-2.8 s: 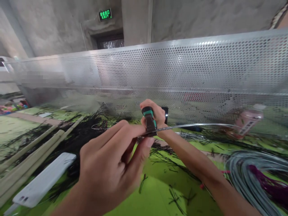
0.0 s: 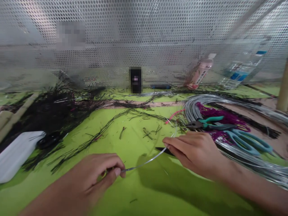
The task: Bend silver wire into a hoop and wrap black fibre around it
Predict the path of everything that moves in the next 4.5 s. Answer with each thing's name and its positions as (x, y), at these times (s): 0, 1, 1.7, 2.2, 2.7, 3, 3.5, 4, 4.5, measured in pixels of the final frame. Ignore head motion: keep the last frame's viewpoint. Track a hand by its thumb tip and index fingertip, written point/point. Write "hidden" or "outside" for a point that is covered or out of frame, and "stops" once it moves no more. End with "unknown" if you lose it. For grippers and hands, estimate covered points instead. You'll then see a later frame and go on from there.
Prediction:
thick curved silver wire: (161, 152) (163, 133) (161, 140) (167, 141) (173, 138) (177, 137) (179, 135) (184, 133) (179, 132)
thin straight binding wire: hidden hidden (182, 174) (174, 164) (144, 138) (146, 137) (147, 142) (159, 170) (147, 137)
left hand: (120, 170)/(124, 170) (144, 148)/(149, 142) (138, 148)/(140, 144) (141, 156)/(145, 158) (151, 156)/(150, 163) (155, 155)/(151, 158) (154, 153)/(150, 160) (156, 157)/(152, 164) (154, 151)/(153, 161)

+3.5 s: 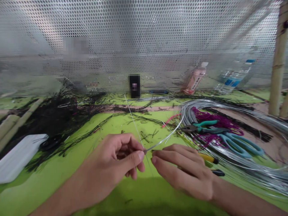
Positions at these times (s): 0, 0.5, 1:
thin straight binding wire: (141, 143) (150, 167) (141, 139)
right hand: (159, 162)/(151, 164) (151, 165)/(148, 168) (145, 142)/(145, 150)

